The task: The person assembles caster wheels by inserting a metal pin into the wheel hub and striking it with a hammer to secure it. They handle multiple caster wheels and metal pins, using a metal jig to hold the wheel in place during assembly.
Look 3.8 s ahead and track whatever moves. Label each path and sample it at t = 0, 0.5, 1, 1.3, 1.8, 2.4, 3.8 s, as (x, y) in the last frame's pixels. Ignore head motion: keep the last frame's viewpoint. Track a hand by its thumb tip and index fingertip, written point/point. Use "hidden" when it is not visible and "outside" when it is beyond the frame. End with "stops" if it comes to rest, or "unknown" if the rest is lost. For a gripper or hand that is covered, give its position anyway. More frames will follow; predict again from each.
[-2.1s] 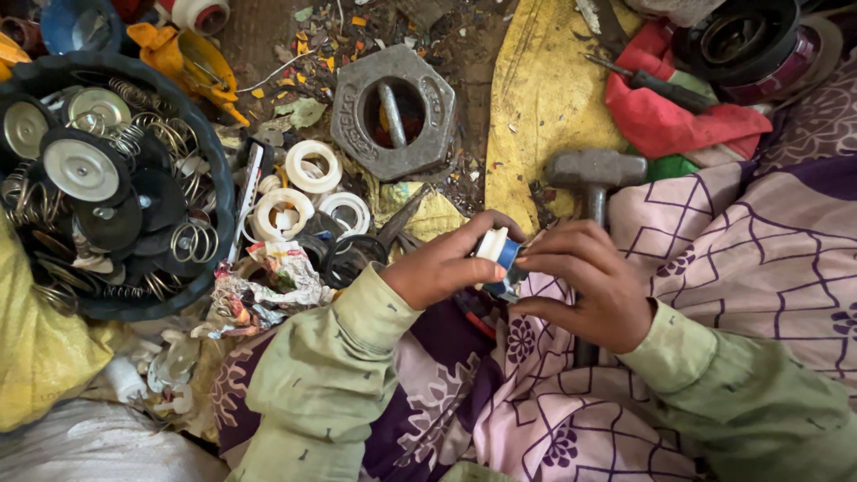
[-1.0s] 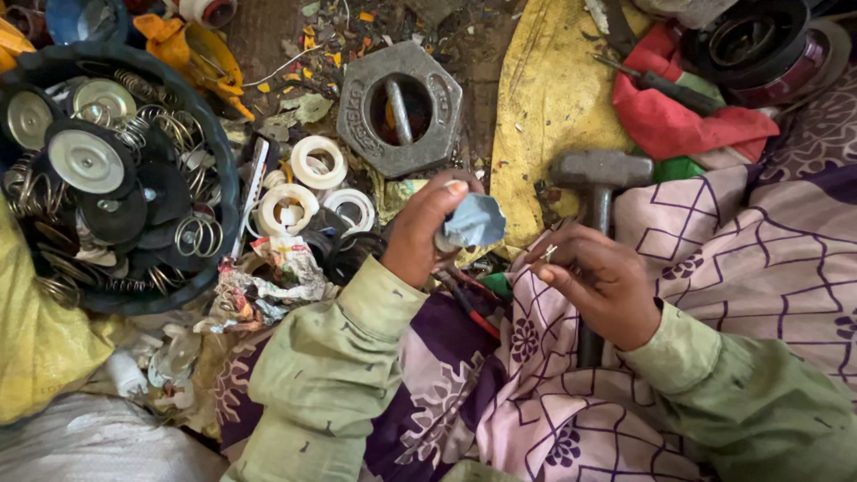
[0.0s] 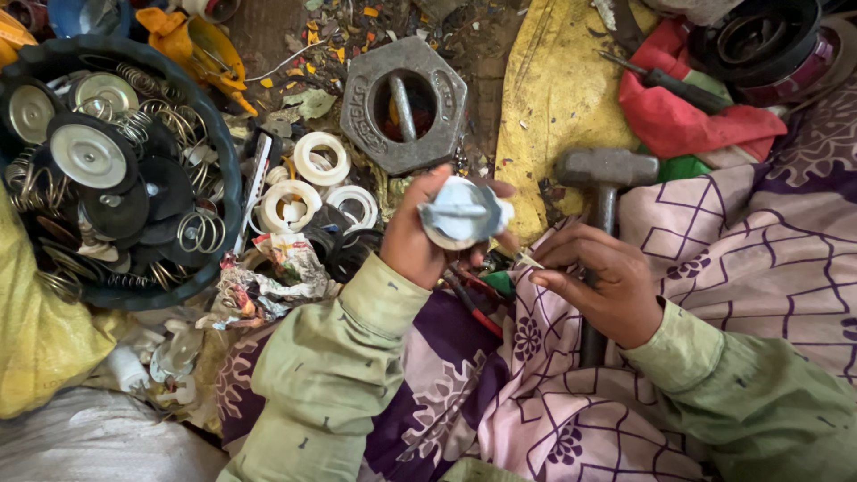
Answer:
blue and white plastic wheel-like part: (463, 213) (445, 197) (462, 206) (472, 212) (509, 246) (529, 245) (626, 236)
small metal pin: (530, 261) (528, 256) (531, 238) (545, 243) hidden hidden hidden
left hand: (435, 164)/(505, 191) (416, 155)/(492, 168) (432, 167)/(506, 180) (441, 173)/(506, 189) (503, 216)/(530, 212) (553, 281)/(545, 194) (320, 211)/(319, 208)
right hand: (534, 278)/(546, 263) (541, 264)/(543, 257) (546, 249)/(552, 236) (556, 242)/(562, 222) (553, 255)/(542, 233) (582, 221)/(549, 201) (691, 183)/(612, 190)

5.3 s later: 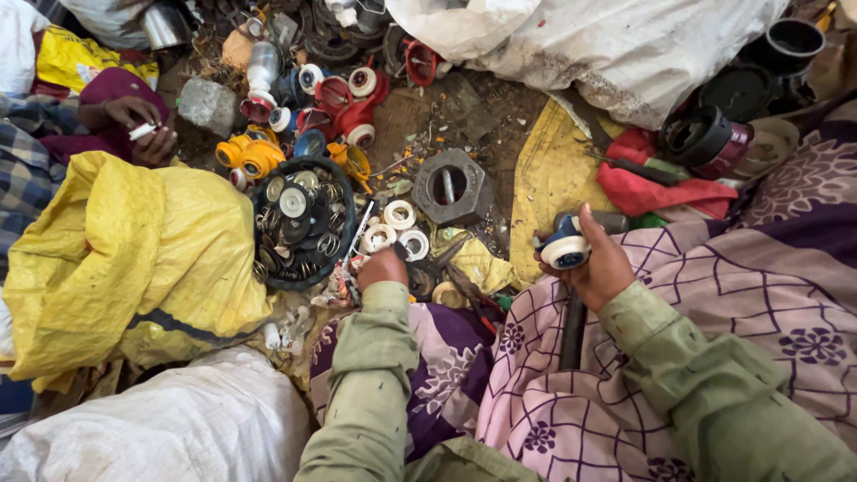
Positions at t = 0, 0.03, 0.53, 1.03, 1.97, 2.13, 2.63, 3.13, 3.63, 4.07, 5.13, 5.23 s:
blue and white plastic wheel-like part: (564, 245) (565, 246) (564, 248) (560, 236) (596, 249) (585, 248) (572, 261) (591, 255) (554, 262) (531, 294) (496, 226) (497, 224)
steel hammer: (605, 222) (605, 222) (605, 222) (605, 222) (605, 222) (605, 222) (605, 222) (605, 222) (605, 222) (605, 222) (629, 252) (633, 250)
bunch of metal pins: hidden hidden hidden (378, 257) (135, 385) (383, 371) (406, 374) (229, 346) hidden hidden hidden hidden
left hand: (390, 258)/(390, 262) (388, 259)/(387, 262) (393, 264)/(391, 257) (391, 252)/(382, 256) (110, 385)/(144, 382) (354, 343)/(362, 349) (376, 345)/(404, 351) (155, 343)/(182, 333) (325, 313)/(334, 311) (544, 328)/(537, 255) (509, 250)/(473, 198) (510, 254)/(477, 199)
right hand: (590, 208)/(562, 220) (591, 207)/(563, 220) (589, 209)/(563, 220) (589, 202)/(562, 215) (625, 212)/(587, 223) (618, 212)/(577, 224) (602, 226)/(570, 238) (614, 215)/(575, 228) (555, 265)/(553, 246) (572, 248)/(526, 265) (613, 303)/(646, 301) (620, 298)/(643, 294)

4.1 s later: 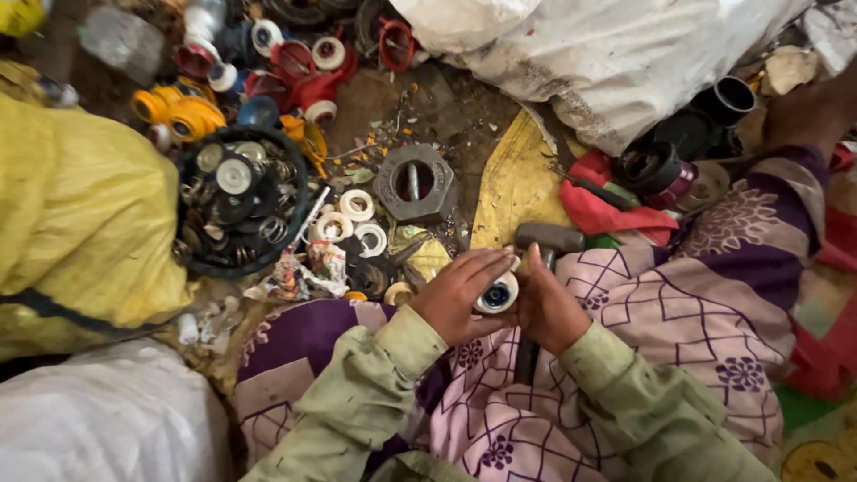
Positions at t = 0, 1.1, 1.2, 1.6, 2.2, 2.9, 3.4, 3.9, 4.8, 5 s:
blue and white plastic wheel-like part: (495, 291) (456, 216) (457, 215) (457, 219) (459, 218) (463, 162) (463, 162) (463, 162) (443, 239) (453, 243)
steel hammer: (549, 238) (584, 257) (588, 256) (567, 250) (493, 210) (489, 222) (558, 243) (573, 237) (574, 244) (571, 250)
left hand: (507, 326)/(511, 253) (466, 242)/(438, 184) (467, 246)/(440, 186) (472, 243)/(436, 188) (469, 241)/(436, 192) (468, 236)/(436, 191) (448, 220)/(428, 187) (444, 159)/(432, 161) (422, 237)/(412, 237) (435, 233)/(424, 231)
right hand: (537, 249)/(488, 261) (558, 304)/(587, 304) (566, 300)/(584, 298) (549, 305)/(552, 288) (473, 270)/(485, 236) (474, 270)/(484, 241) (556, 292)/(560, 289) (530, 281)/(541, 280) (531, 286)/(539, 287) (529, 286)/(534, 292)

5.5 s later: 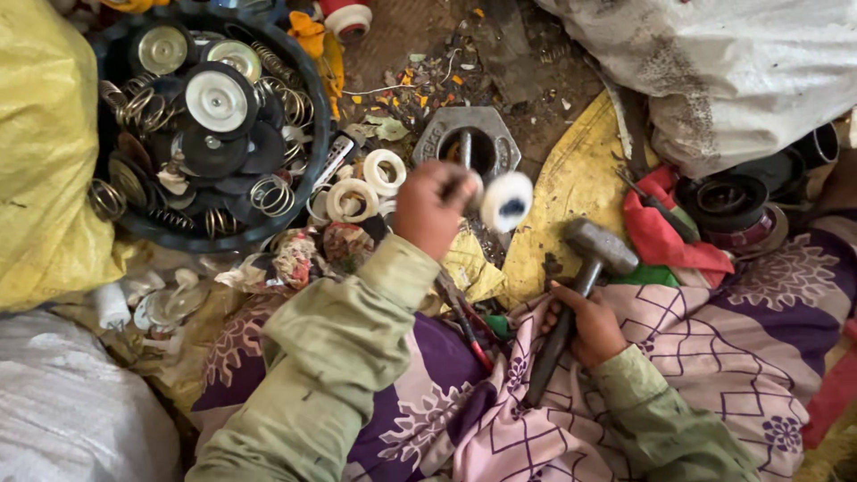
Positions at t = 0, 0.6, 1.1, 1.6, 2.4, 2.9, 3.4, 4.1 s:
blue and white plastic wheel-like part: (502, 201) (474, 161) (461, 284) stops
steel hammer: (600, 248) (602, 248) (605, 250) hidden hidden (506, 136) outside (529, 257)
left hand: (467, 189)/(466, 182) (453, 180)/(443, 183) (428, 134)/(421, 129) (389, 124)/(408, 123) (400, 124)/(409, 108) (407, 130)/(414, 114) (429, 131)/(431, 118) (418, 123)/(430, 158)
right hand: (555, 284)/(557, 291) (556, 284)/(559, 294) (587, 297)/(584, 302) outside outside (500, 224)/(514, 239) (738, 300)/(728, 308) (560, 272)/(584, 269)

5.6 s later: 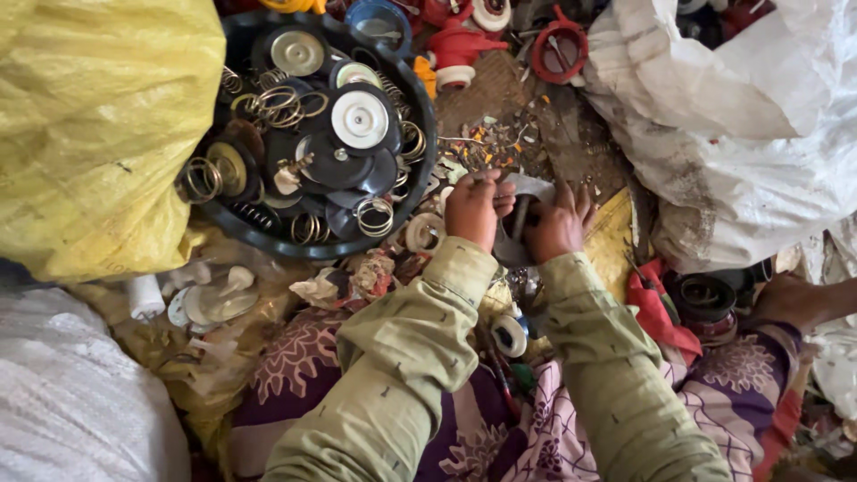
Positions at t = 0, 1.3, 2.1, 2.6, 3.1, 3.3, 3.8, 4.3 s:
left hand: (488, 181)/(497, 175) (480, 174)/(502, 181) (477, 170)/(502, 181) (481, 172)/(503, 186) (466, 171)/(485, 171) (476, 174)/(484, 168) stops
right hand: (525, 228)/(529, 210) (543, 215)/(552, 199) (528, 229)/(542, 209) (543, 222)/(547, 205) (514, 209)/(517, 198) (510, 206)/(518, 194) (505, 206)/(511, 183) (502, 210)/(510, 184)

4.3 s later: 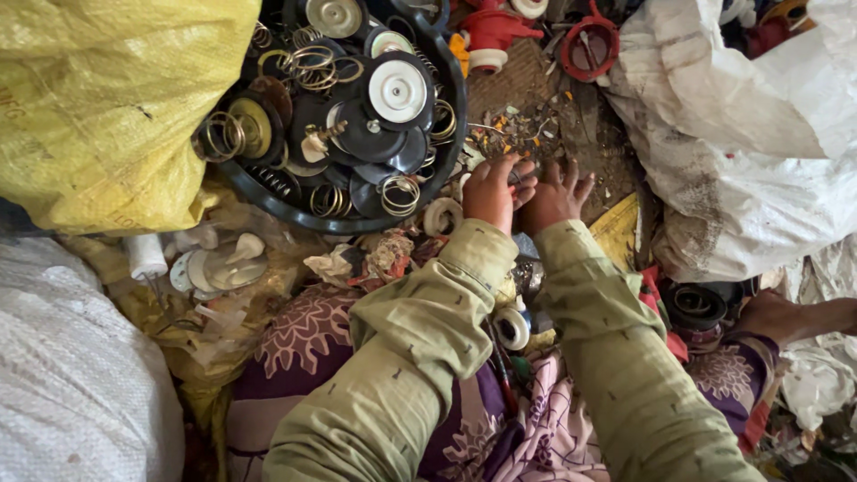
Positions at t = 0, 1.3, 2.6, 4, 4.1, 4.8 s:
handful of red and grey plastic fragments: (513, 183) (515, 186) (504, 187) hidden hidden (498, 193)
left hand: (509, 158)/(515, 157) (511, 158)/(521, 158) (483, 139)/(512, 155) (480, 147)/(507, 162) (481, 148)/(508, 162) (489, 157)/(506, 163)
right hand: (518, 201)/(527, 175) (523, 198)/(529, 193) (570, 225)/(577, 211) (545, 201)/(556, 191) (558, 199)/(566, 188) (542, 226)/(545, 209)

